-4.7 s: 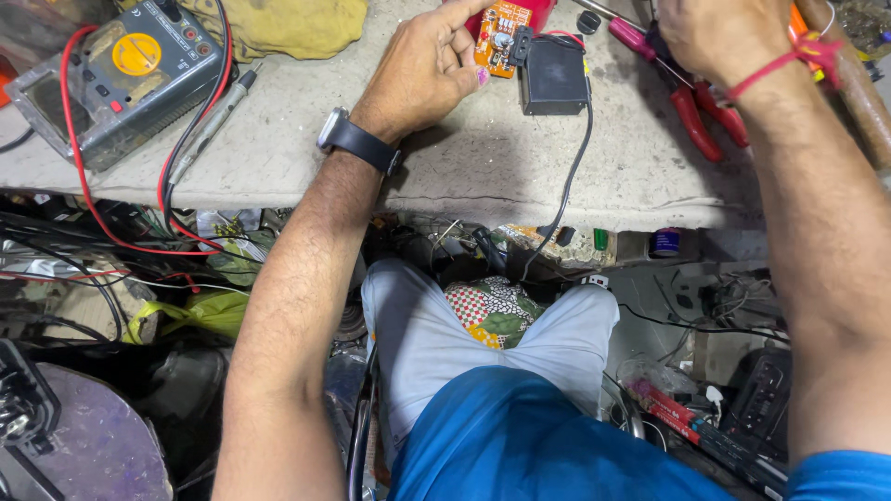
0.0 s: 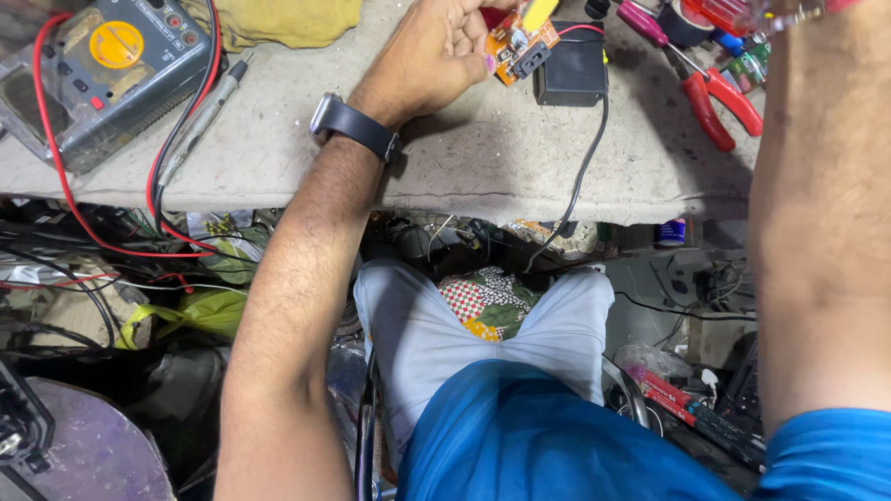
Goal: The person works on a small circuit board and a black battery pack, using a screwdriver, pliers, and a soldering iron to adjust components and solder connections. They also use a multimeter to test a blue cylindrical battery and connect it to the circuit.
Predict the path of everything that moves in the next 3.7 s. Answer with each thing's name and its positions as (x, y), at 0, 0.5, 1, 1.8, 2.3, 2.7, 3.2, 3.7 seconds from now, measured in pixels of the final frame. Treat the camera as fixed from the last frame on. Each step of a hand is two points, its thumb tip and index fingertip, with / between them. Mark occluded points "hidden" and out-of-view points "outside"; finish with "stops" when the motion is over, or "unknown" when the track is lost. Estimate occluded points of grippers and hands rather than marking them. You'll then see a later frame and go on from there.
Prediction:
small orange circuit board: (521, 50) (534, 44) (530, 40) stops
yellow toothbrush: hidden (574, 3) outside outside outside outside outside hidden
left hand: (487, 65)/(505, 18) (508, 70)/outside (509, 67)/outside (508, 62)/outside (504, 64)/(529, 0) stops

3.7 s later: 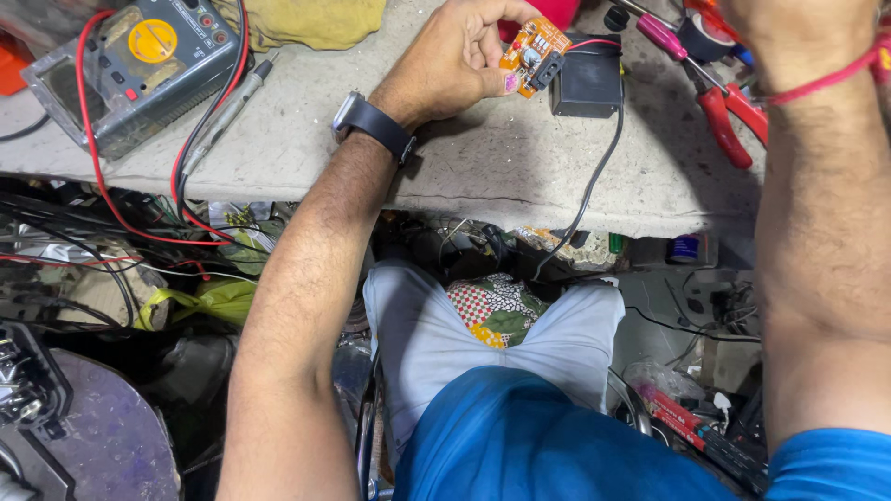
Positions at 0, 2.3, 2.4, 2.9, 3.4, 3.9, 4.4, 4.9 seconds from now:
small orange circuit board: (533, 57) (536, 51) (533, 48) (523, 34) (528, 34) (528, 32) (537, 33) (539, 32)
left hand: (509, 86)/(536, 27) (517, 78)/(539, 17) (514, 75)/(541, 19) (511, 72)/(535, 11) (510, 70)/(537, 11) (513, 71)/(538, 16) (524, 76)/(543, 17) (527, 76)/(546, 16)

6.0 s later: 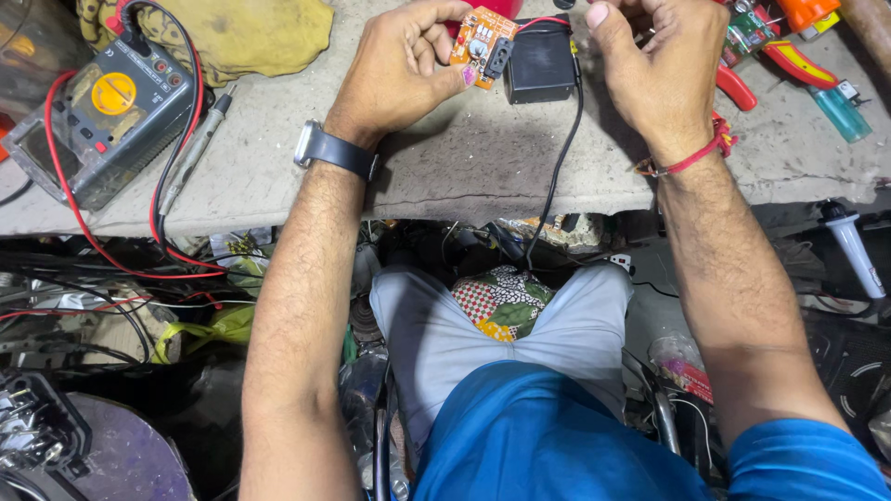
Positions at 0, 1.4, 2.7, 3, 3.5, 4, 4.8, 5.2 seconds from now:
small orange circuit board: (483, 47) hidden (447, 49) (447, 49) (447, 49) (447, 49) hidden hidden
black battery pack: (540, 64) (608, 37) (588, 68) (587, 65) (587, 72) (587, 73) (581, 65) (590, 70)
black charging cable: (561, 157) (621, 176) (636, 204) (633, 203) (669, 197) (655, 216) (656, 214) hidden
left hand: (467, 78)/(468, 11) (607, 79)/outside (613, 94)/outside (616, 88)/outside (604, 108)/(592, 1) (609, 112)/(592, 1) (600, 76)/outside (548, 22)/outside
right hand: (611, 15)/(604, 16) (647, 39)/(646, 36) (624, 46)/(623, 29) (625, 41)/(628, 37) (696, 74)/(695, 62) (636, 59)/(636, 50) (642, 59)/(654, 39) (584, 92)/(615, 49)

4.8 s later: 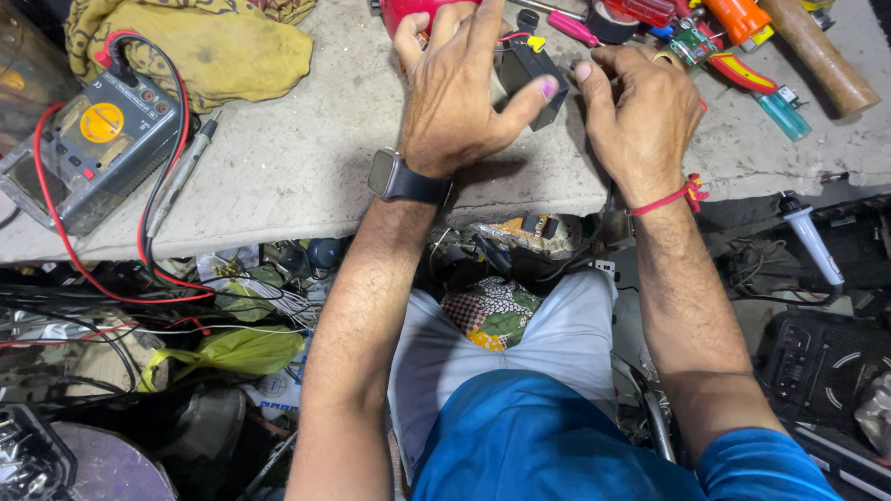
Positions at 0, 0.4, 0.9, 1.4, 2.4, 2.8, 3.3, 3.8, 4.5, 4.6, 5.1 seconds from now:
black battery pack: (530, 78) (539, 82) (524, 61) (521, 64) (537, 53) (524, 45) stops
soldering iron with gray-blue handle: (805, 231) (805, 231) (805, 231) (805, 231) (648, 215) (599, 187) (590, 190) (592, 189) (579, 195) (585, 191) (576, 195)
left hand: (548, 87)/outside (500, 42)/(504, 21) (509, 91)/(489, 74) (488, 103)/(492, 68) (497, 82)/(505, 74) (482, 73)/(500, 62) (482, 71)/(497, 64) (481, 68)/(497, 58) (483, 71)/(497, 67) (477, 75)/(503, 55) (482, 74)/(497, 63)
right hand: (585, 72)/(596, 54) (537, 102)/(560, 63) (540, 84)/(547, 43) (804, 263)/(744, 255) (634, 221)/(672, 211) (578, 183)/(614, 174) (569, 185)/(600, 176) (568, 186)/(604, 176) (559, 187)/(588, 182) (566, 183)/(595, 180) (559, 190)/(585, 190)

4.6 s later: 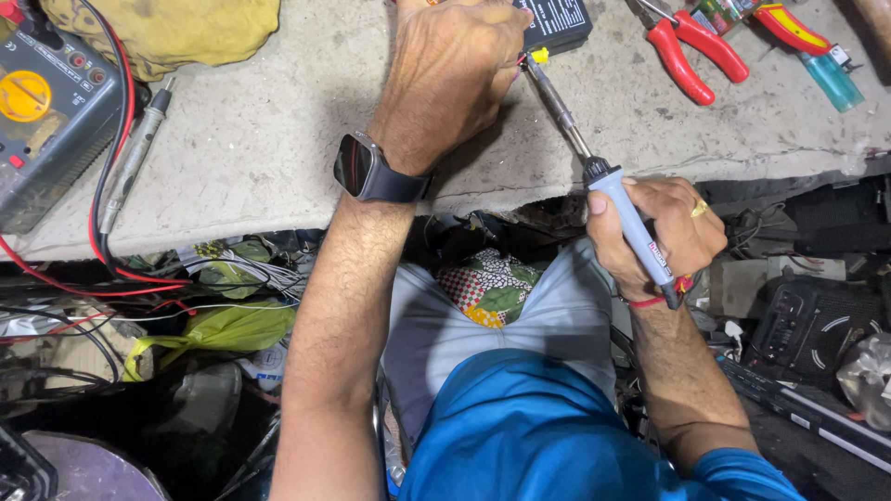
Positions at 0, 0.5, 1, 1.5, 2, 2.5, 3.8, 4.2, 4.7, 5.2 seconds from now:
small orange circuit board: hidden hidden hidden outside (442, 1) hidden (413, 18) (408, 15) hidden hidden
soldering iron with gray-blue handle: (614, 195) (603, 197) (618, 192) (654, 193) (649, 185) (647, 179) (641, 167) (708, 200) outside (831, 220)
left hand: (493, 55)/(526, 30) (499, 54)/(519, 41) (498, 63)/(520, 44) (492, 68)/(523, 43) (496, 78)/(499, 79) (484, 63)/(495, 66) (481, 71)/(497, 59) (474, 74)/(492, 54) (472, 88)/(471, 81) (506, 62)/(507, 50)
right hand: (594, 187)/(630, 186) (586, 195)/(616, 196) (599, 192)/(633, 191) (639, 194)/(664, 185) (632, 187)/(670, 172) (629, 178)/(668, 165) (623, 167)/(660, 160) (697, 200)/(729, 184) outside (844, 232)/(833, 236)

